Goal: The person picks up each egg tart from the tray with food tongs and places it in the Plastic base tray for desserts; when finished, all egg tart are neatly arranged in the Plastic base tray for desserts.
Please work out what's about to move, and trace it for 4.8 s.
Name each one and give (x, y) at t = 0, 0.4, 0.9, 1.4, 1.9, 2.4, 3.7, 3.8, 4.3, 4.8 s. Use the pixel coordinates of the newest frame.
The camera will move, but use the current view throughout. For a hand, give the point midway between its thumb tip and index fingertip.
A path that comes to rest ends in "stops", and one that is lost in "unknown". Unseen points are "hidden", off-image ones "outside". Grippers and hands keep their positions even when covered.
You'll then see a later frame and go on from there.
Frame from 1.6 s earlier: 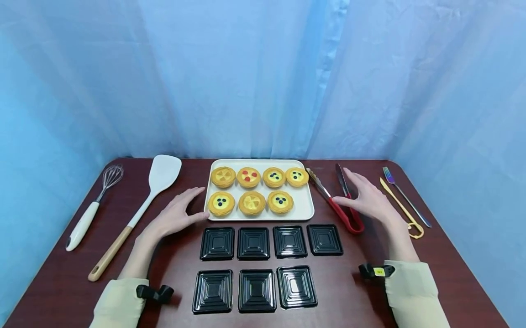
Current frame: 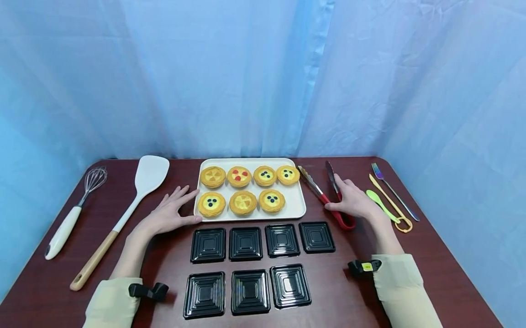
red-handled metal tongs: (330, 198) (334, 189) (339, 171) (336, 159) (330, 168) (324, 177) (320, 181) stops
right hand: (333, 189) (341, 182) (351, 170) (346, 165) (339, 172) (331, 180) (327, 184) stops

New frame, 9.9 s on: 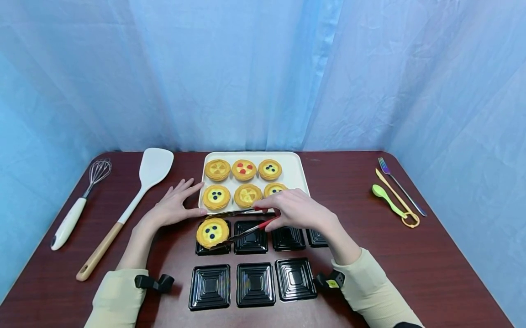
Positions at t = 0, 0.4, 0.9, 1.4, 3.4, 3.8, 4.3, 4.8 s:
red-handled metal tongs: (250, 221) (250, 221) (254, 215) (309, 192) stops
right hand: (263, 219) (264, 219) (271, 214) (320, 193) stops

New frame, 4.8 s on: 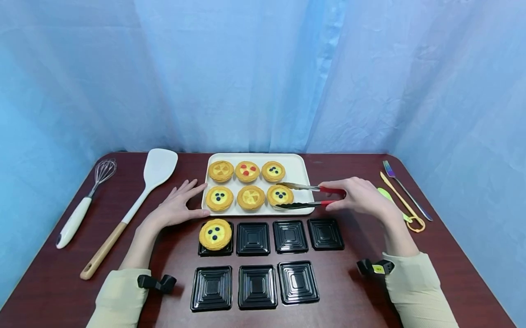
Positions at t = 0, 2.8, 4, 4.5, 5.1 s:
red-handled metal tongs: (313, 196) (290, 224) (290, 224) (290, 224) hidden
blueberry egg tart: (280, 196) (253, 235) (253, 235) (253, 235) hidden
right hand: (326, 197) (303, 222) stops

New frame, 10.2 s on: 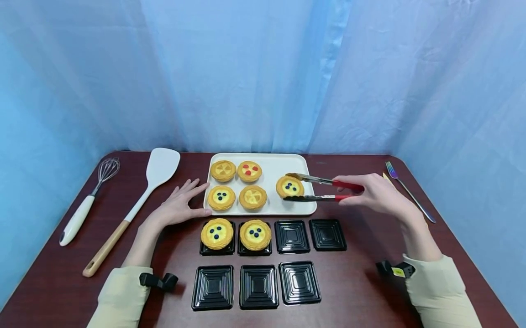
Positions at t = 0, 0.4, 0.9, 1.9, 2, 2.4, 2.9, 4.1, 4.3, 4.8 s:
red-handled metal tongs: (327, 189) (334, 209) (331, 221) (329, 222) (329, 222) (329, 222) (329, 222) (329, 223) (329, 223) (322, 198)
blueberry egg tart: (290, 188) (295, 215) (295, 228) (293, 231) stops
right hand: (338, 192) (347, 211) (346, 219) (343, 220) (343, 220) (343, 220) (343, 220) (343, 220) (343, 220) (338, 203)

